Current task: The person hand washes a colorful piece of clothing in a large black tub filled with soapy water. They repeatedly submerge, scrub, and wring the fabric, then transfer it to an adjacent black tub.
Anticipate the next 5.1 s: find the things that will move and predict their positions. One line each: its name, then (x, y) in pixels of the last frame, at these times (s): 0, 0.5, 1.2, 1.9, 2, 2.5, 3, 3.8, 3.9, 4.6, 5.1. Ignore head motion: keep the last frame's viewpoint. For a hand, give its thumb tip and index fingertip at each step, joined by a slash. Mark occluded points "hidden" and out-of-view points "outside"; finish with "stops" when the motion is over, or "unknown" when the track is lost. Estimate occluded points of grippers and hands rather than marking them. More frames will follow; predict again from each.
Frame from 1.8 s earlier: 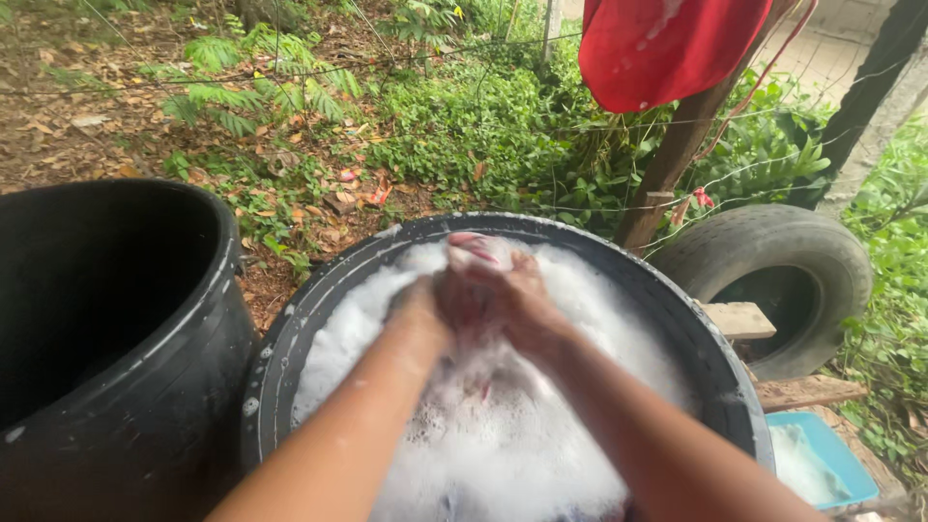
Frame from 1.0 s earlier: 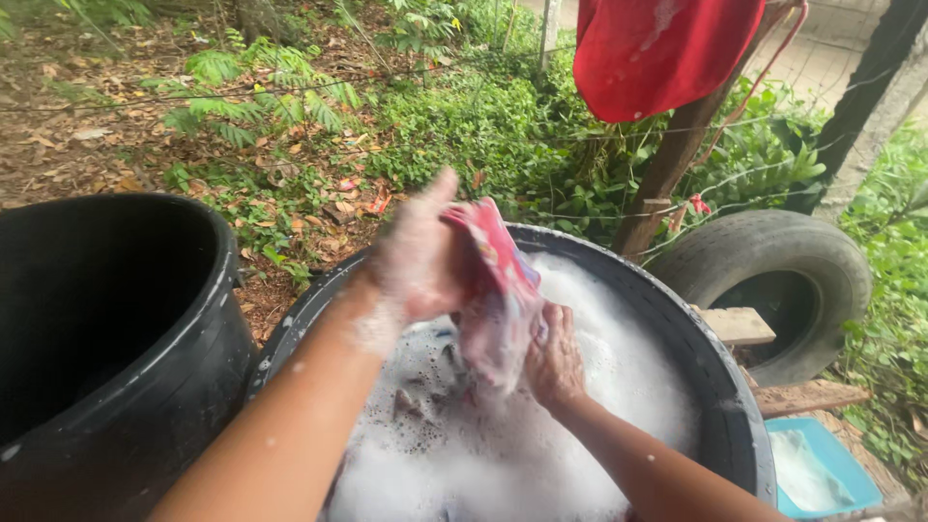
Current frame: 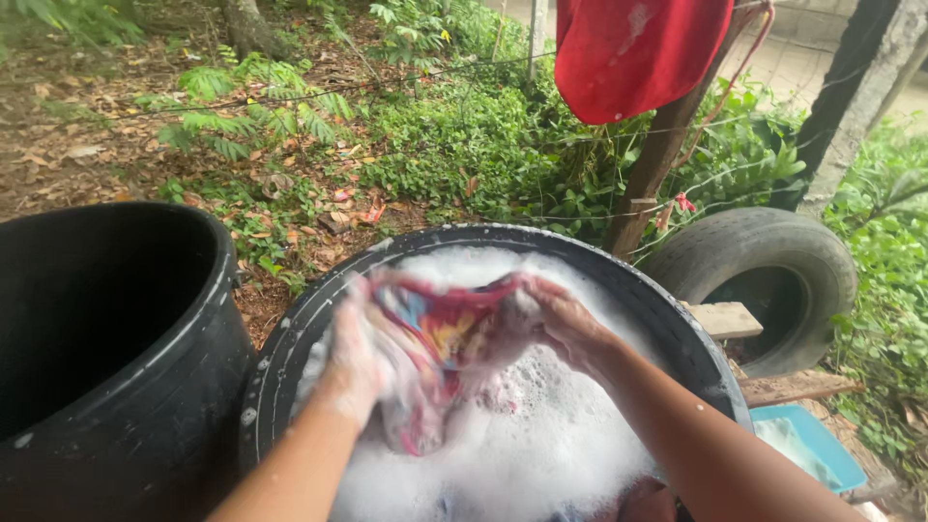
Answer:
pink patterned garment: (442, 341) (451, 368) (482, 362) (502, 388) (486, 373) (495, 368) (519, 343) (453, 320) (460, 327) (447, 327) (485, 388)
left hand: (354, 274)/(407, 287) (357, 292)/(399, 305) (466, 259)/(469, 271) (485, 331)/(502, 349) (500, 300)/(505, 312) (477, 260)/(493, 270) (522, 242)/(552, 262) (415, 215)/(453, 240) (398, 241)/(435, 270) (407, 246)/(428, 259) (448, 303)/(461, 298)
right hand: (517, 293)/(502, 292) (503, 323)/(489, 284) (473, 235)/(462, 248) (483, 326)/(472, 302) (480, 344)/(461, 325) (474, 258)/(485, 253) (541, 263)/(540, 266) (516, 313)/(509, 303) (544, 286)/(546, 279) (482, 368)/(492, 354) (451, 281)/(488, 285)

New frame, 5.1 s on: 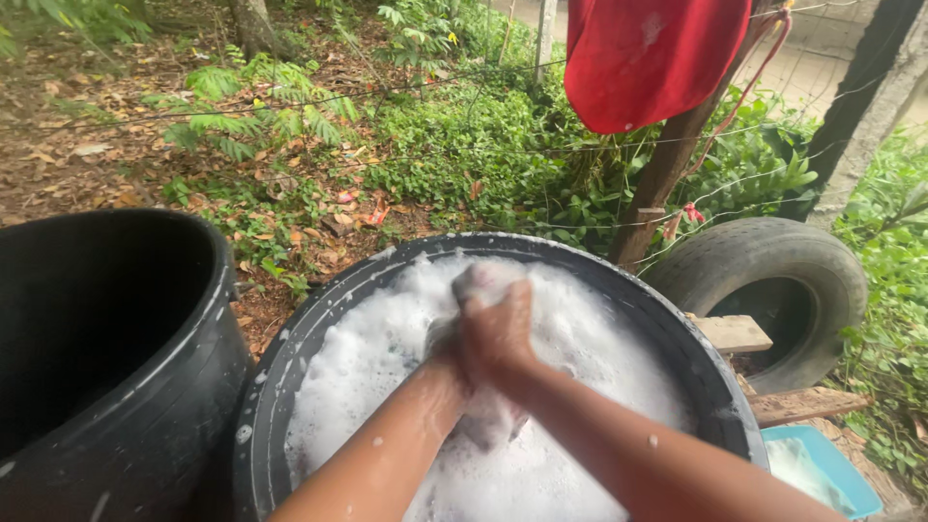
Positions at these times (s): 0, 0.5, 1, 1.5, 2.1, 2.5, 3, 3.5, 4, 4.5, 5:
pink patterned garment: (490, 399) (501, 374) (514, 333) (510, 352) (478, 351) (497, 350) (530, 330) (493, 305) (467, 336) (500, 344) (509, 338)
left hand: (454, 310)/(467, 305) (463, 310)/(472, 335) (450, 229)/(472, 247) (482, 255)/(495, 267) (458, 294)/(456, 282) (470, 313)/(463, 306) (509, 335)/(514, 317) (432, 235)/(446, 231) (458, 290)/(456, 286) (477, 269)/(491, 261) (500, 297)/(504, 288)
right hand: (458, 288)/(495, 292) (568, 353)/(576, 357) (496, 308)/(483, 289) (504, 251)/(507, 252) (478, 289)/(467, 298) (545, 245)/(525, 256) (561, 219)/(547, 230) (579, 264)/(547, 253) (533, 284)/(505, 282) (529, 323)/(536, 313) (521, 317)/(530, 309)

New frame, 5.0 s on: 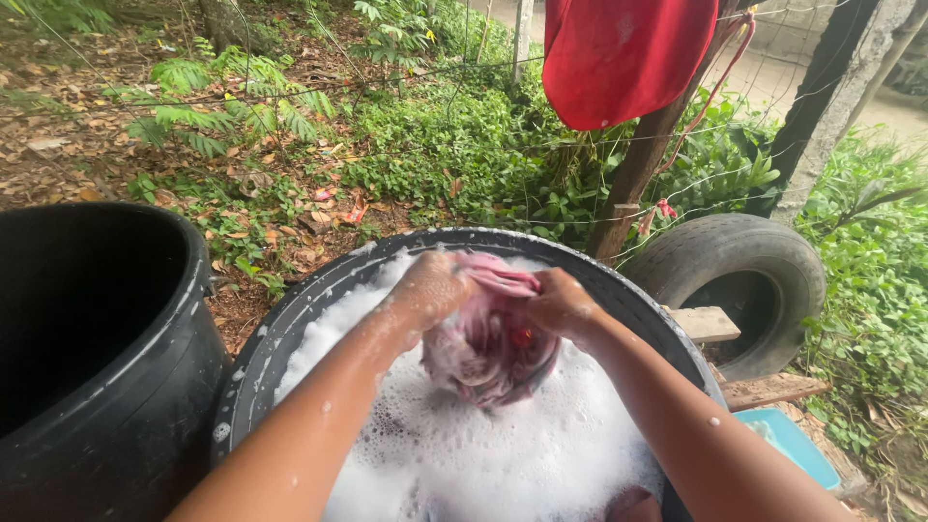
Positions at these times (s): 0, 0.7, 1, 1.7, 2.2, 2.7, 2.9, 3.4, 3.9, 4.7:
pink patterned garment: (490, 331) (488, 335) (488, 347) (522, 348) (496, 371) (453, 335) (468, 357) (432, 318) (446, 326) (467, 339)
left hand: (481, 290)/(485, 281) (469, 302)/(467, 282) (451, 279)/(468, 266) (481, 275)/(507, 282) (474, 340)/(454, 313) (431, 235)/(404, 223) (465, 300)/(480, 293) (410, 229)/(407, 229) (456, 259)/(460, 257) (488, 256)/(461, 190)
right hand: (502, 310)/(510, 302) (521, 270)/(505, 268) (488, 333)/(470, 313) (531, 261)/(502, 258) (506, 288)/(503, 302) (533, 301)/(518, 306) (495, 249)/(484, 272) (509, 259)/(480, 259) (489, 284)/(465, 271) (485, 286)/(468, 279)

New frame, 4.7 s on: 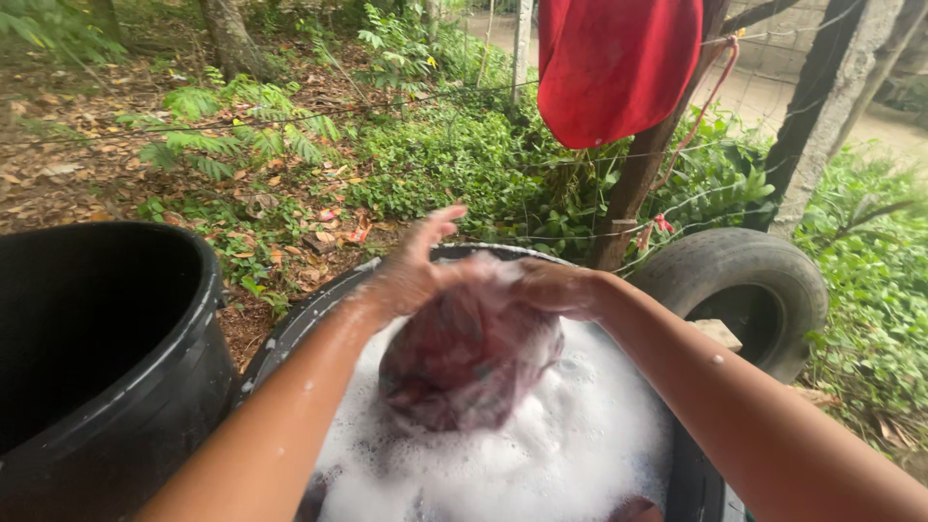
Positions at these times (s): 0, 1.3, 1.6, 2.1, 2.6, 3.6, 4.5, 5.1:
pink patterned garment: (467, 351) (489, 372) (478, 370) (483, 370) (473, 379) (496, 402) (522, 383) (557, 366)
left hand: (487, 270)/(461, 208) (469, 267)/(504, 281) (479, 300)/(500, 311) (464, 300)/(504, 310) (463, 304)/(506, 298) (484, 275)/(510, 285) (527, 216)/(513, 224) (571, 252)/(573, 257)
right hand: (485, 299)/(469, 292) (440, 281)/(442, 282) (461, 333)/(461, 311) (461, 293)/(454, 299) (453, 283)/(442, 282) (471, 279)/(470, 273) (518, 281)/(529, 276) (559, 296)/(522, 294)

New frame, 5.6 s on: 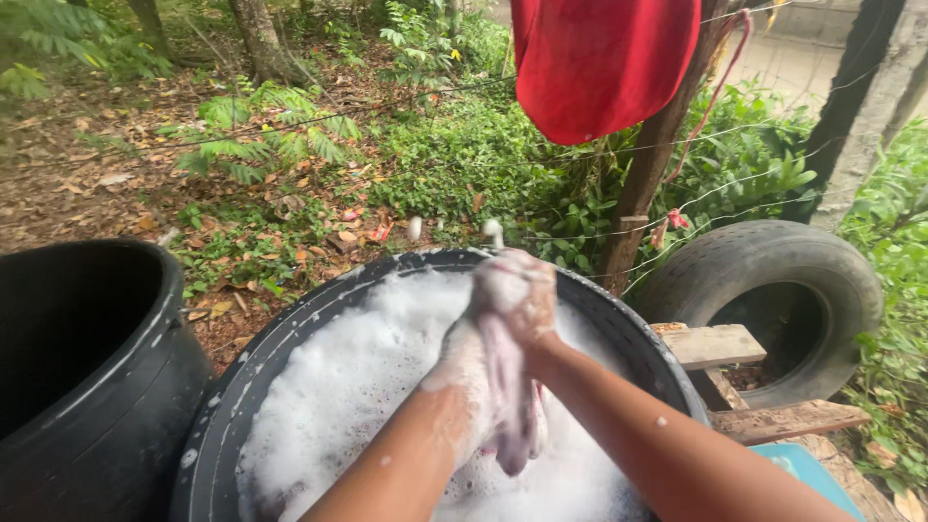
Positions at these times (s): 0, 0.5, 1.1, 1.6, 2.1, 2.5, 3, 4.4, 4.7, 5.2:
pink patterned garment: (508, 380) (493, 365) (485, 387) (467, 405) (480, 403) (446, 326) (421, 327) (442, 386) (428, 412) (445, 406)
left hand: (516, 295)/(526, 298) (508, 312)/(518, 316) (478, 359)/(489, 370) (513, 365)/(483, 335) (484, 297)/(495, 306) (406, 222)/(463, 256) (345, 214)/(356, 238) (328, 314)/(389, 330) (387, 326)/(409, 335) (431, 299)/(449, 288)
right hand: (475, 285)/(478, 278) (486, 314)/(504, 299) (483, 409)/(450, 352) (428, 296)/(450, 293) (495, 299)/(494, 285) (468, 206)/(458, 213) (449, 352)/(478, 334) (522, 289)/(519, 292) (490, 322)/(492, 294) (410, 268)/(415, 268)

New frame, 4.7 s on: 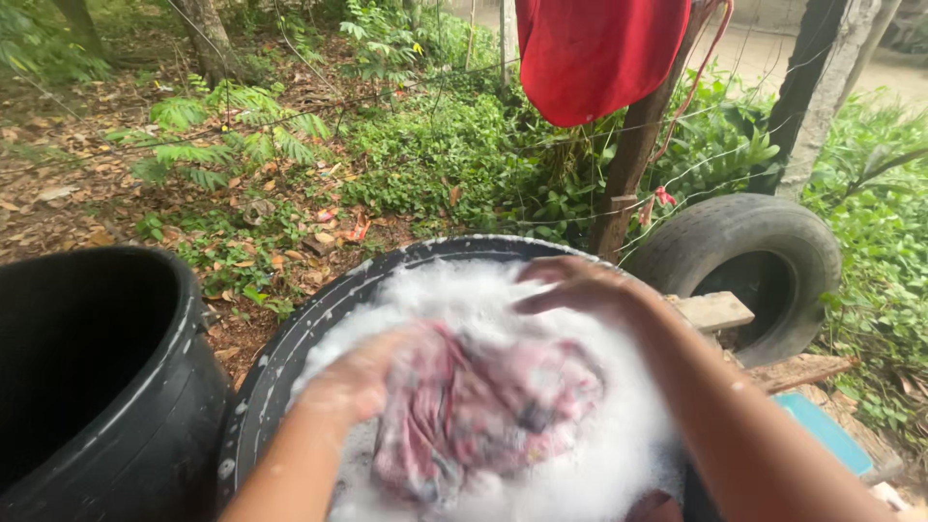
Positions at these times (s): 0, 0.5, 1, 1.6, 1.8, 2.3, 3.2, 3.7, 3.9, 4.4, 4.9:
pink patterned garment: (478, 403) (492, 396) (507, 386) (465, 359) (487, 339) (488, 382) (496, 373) (513, 420) (515, 421) (505, 362) (502, 424)
left hand: (428, 324)/(448, 331) (460, 296)/(475, 283) (518, 310)/(514, 308) (431, 240)/(463, 255) (413, 251)/(480, 251) (490, 325)/(499, 336) (522, 328)/(499, 298) (493, 416)/(481, 409) (493, 472)/(497, 475) (446, 235)/(464, 249) (498, 273)/(517, 278)
right hand: (524, 310)/(518, 285) (450, 265)/(453, 264) (504, 279)/(496, 263) (466, 301)/(462, 301) (474, 255)/(478, 259) (480, 293)/(465, 268) (482, 279)/(478, 266) (518, 397)/(505, 374) (528, 395)/(516, 383) (525, 345)/(505, 330) (466, 287)/(490, 286)

